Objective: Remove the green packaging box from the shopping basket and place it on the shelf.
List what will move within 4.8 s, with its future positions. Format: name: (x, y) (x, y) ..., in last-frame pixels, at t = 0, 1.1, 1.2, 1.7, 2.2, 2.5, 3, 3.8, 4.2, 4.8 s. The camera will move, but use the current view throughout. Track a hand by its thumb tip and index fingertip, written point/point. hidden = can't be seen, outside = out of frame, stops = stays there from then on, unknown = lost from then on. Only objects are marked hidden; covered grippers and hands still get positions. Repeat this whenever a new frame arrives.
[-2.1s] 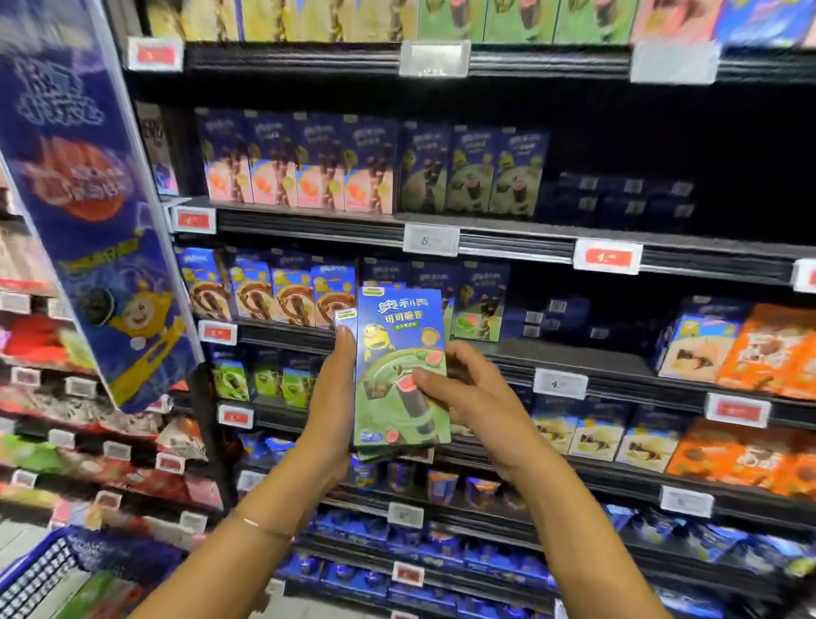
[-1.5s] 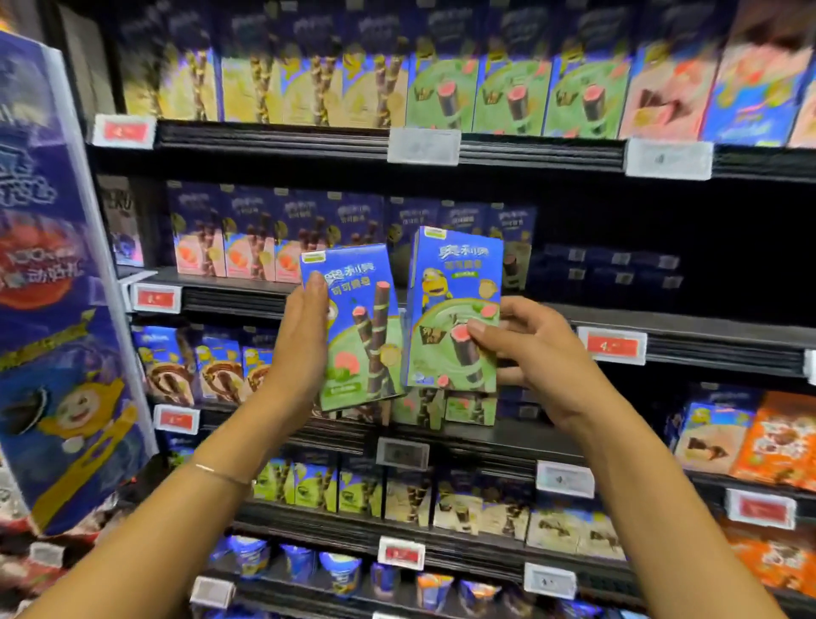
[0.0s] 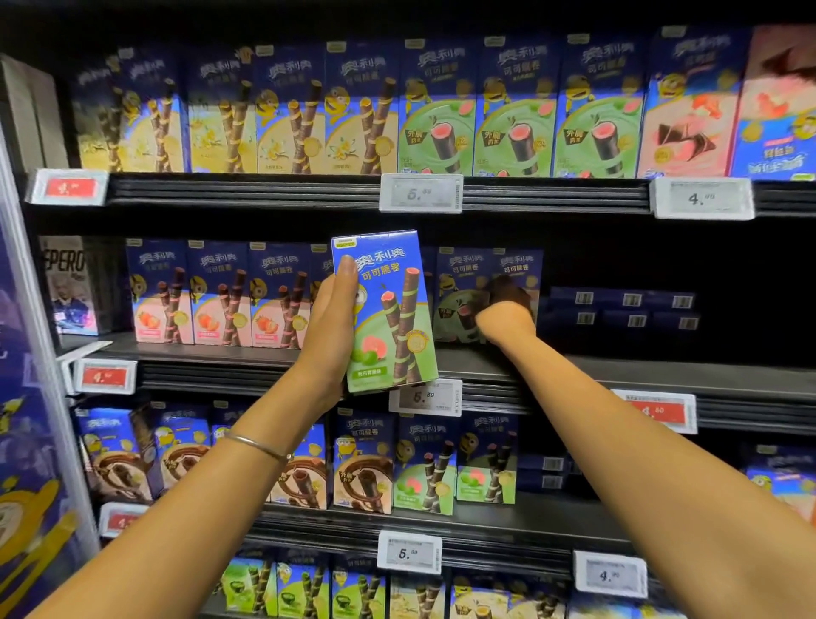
green Oreo box with two wafer sticks: (386, 310) (450, 305) (461, 306) (536, 304) (526, 300) stops
green Oreo box with one large wafer roll: hidden (402, 327) (406, 326) (421, 308) (417, 307) (415, 306) (417, 307) (446, 302) (414, 296) (408, 295)
left hand: (348, 262)/(370, 284) (386, 253)/(405, 272) (398, 260)/(396, 277) (381, 258)/(381, 271) (378, 256)/(380, 270) (377, 257)/(379, 271) (374, 259)/(377, 273) (319, 280)/(306, 274) (317, 285)/(305, 277) (323, 290)/(311, 280)
right hand: (475, 313)/(493, 300) (462, 313)/(476, 295) (474, 313)/(486, 297) (540, 313)/(561, 312) (548, 315)/(552, 319) (536, 318)/(544, 306) (522, 291)/(532, 297) (459, 300)/(482, 299) (433, 310)/(440, 309) (420, 312)/(432, 309)

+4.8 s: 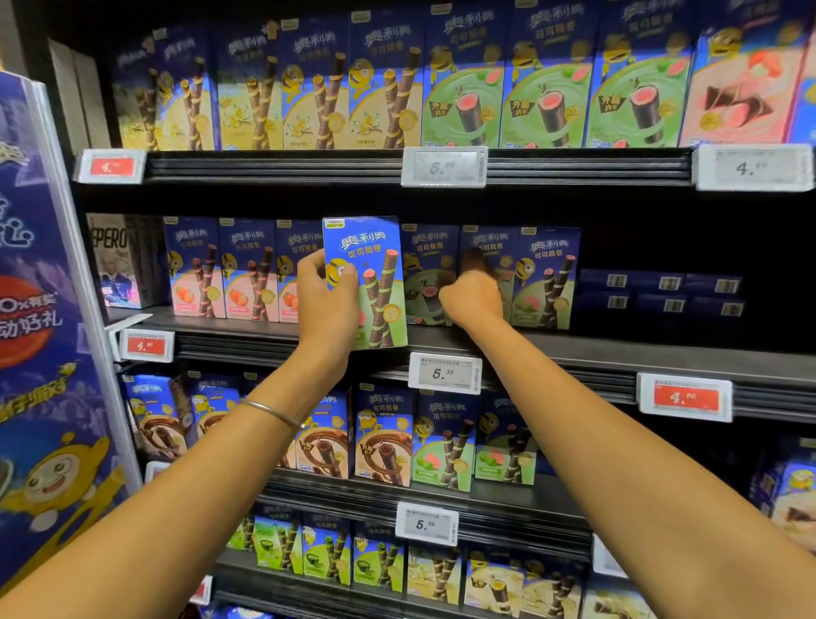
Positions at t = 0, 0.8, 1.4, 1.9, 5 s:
green Oreo box with two wafer sticks: (366, 283) (458, 270) (498, 281) (491, 280) hidden
left hand: (346, 266)/(335, 257) (440, 257)/(428, 247) (491, 289)/(477, 206) (474, 276)/(478, 219) outside
right hand: (443, 291)/(455, 288) (485, 288)/(495, 270) (522, 297)/(536, 295) (561, 278)/(569, 285) outside

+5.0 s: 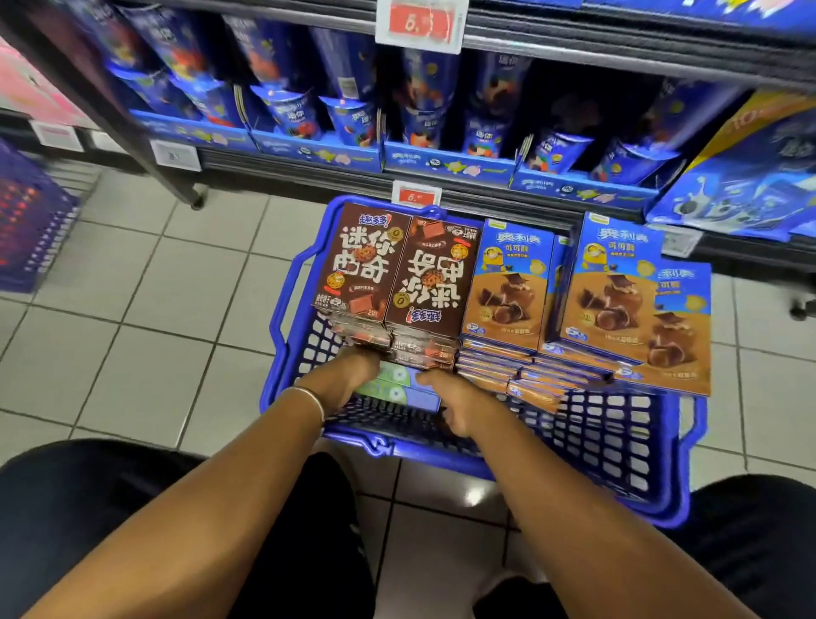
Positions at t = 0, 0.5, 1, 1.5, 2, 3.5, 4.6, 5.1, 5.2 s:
green Oreo box with two wafer sticks: (398, 385) (416, 343) hidden hidden hidden hidden hidden hidden hidden
left hand: (369, 356)/(367, 356) (344, 267)/(318, 255) unknown
right hand: (415, 380)/(424, 384) (478, 347)/(453, 368) unknown

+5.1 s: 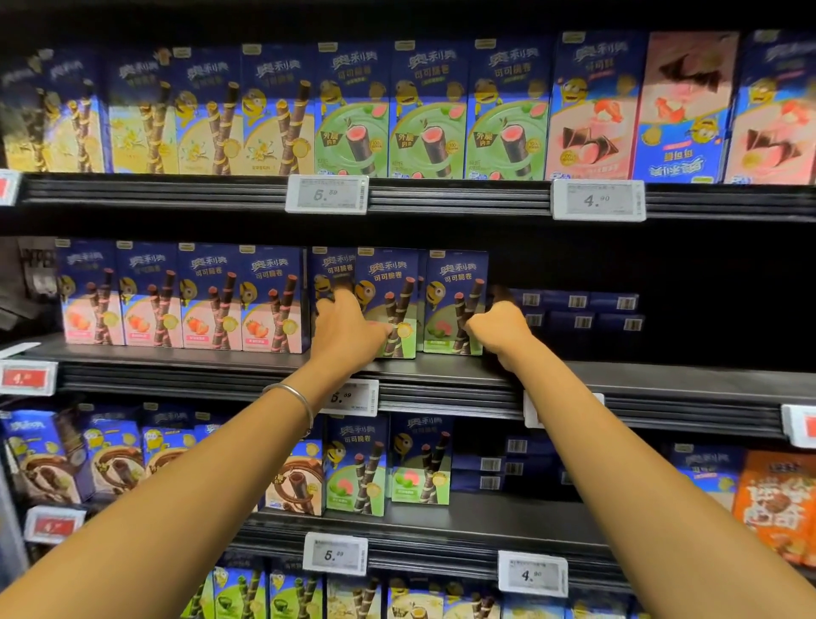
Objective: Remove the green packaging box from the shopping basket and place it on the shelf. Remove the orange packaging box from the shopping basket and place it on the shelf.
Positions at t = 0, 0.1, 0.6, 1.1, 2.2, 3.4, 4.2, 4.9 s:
left hand: (391, 324)/(351, 304) (392, 327)/(353, 303) (388, 325)/(352, 305) (381, 330)/(350, 308) (393, 301)/(341, 294) outside outside outside
right hand: (474, 324)/(477, 319) (473, 327)/(473, 327) (479, 332)/(481, 322) (474, 332)/(476, 327) (458, 306)/(481, 309) outside outside outside

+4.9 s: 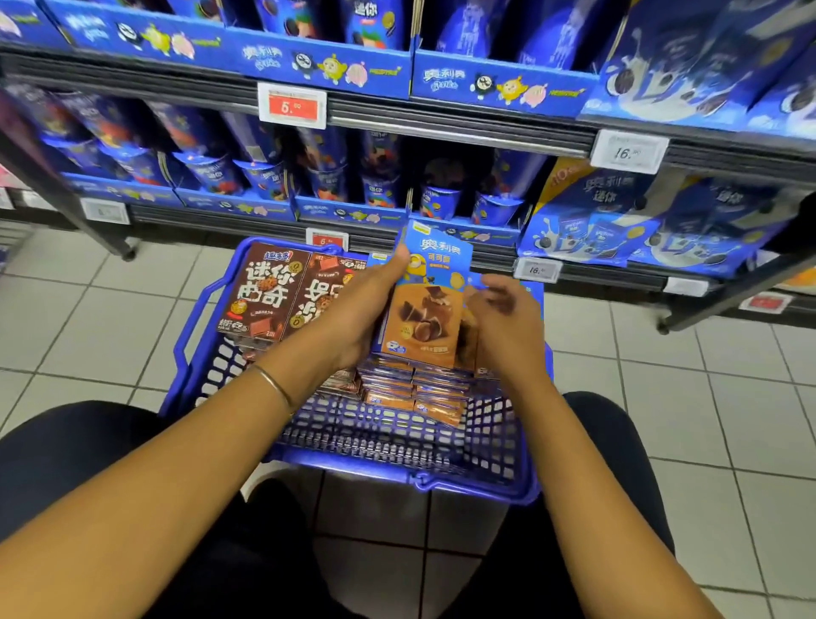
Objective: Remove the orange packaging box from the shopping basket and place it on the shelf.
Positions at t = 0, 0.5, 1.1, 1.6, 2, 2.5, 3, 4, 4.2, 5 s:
orange and blue Oreo box: (426, 295) (429, 305) (440, 307) (410, 319) hidden hidden hidden hidden hidden hidden
orange and blue Oreo box: (497, 325) (508, 332) (517, 282) (456, 287) (438, 284) (404, 263) (391, 263) hidden hidden hidden
orange and blue Oreo box: hidden hidden hidden hidden hidden (461, 312) (479, 298) (402, 245) (378, 228) (361, 221)
orange and blue Oreo box: hidden hidden hidden hidden hidden hidden (443, 361) (443, 361) (443, 361) (436, 290)
left hand: (405, 249)/(430, 280) (409, 257)/(434, 285) (421, 257)/(446, 289) (439, 247)/(466, 281) (441, 264)/(447, 281) (408, 246)/(417, 257) (394, 246)/(399, 258) (408, 244)/(391, 245) (374, 228)/(362, 231) (353, 217)/(366, 225)
right hand: (470, 291)/(479, 281) (511, 324)/(542, 317) (535, 285)/(534, 280) (472, 285)/(466, 288) (452, 282)/(454, 272) (439, 324)/(453, 329) (480, 311)/(499, 293) (425, 253)/(423, 239) (446, 292)/(437, 311) (446, 305)/(465, 290)

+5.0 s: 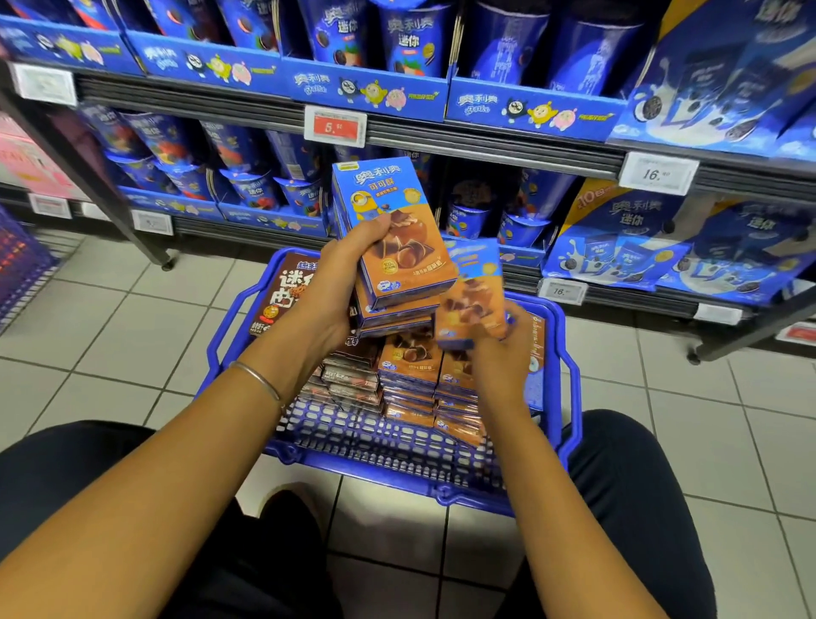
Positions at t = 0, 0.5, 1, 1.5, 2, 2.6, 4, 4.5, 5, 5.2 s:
orange and blue Oreo box: (395, 230) (399, 244) (382, 256) outside hidden hidden hidden hidden hidden hidden
orange and blue Oreo box: (469, 292) (458, 229) (417, 197) hidden hidden hidden hidden hidden hidden hidden
left hand: (389, 225)/(399, 235) (417, 230)/(397, 237) (391, 231)/(399, 244) outside/(367, 62) unknown
right hand: (474, 316)/(492, 302) (491, 255)/(488, 248) (452, 242)/(436, 255) outside unknown

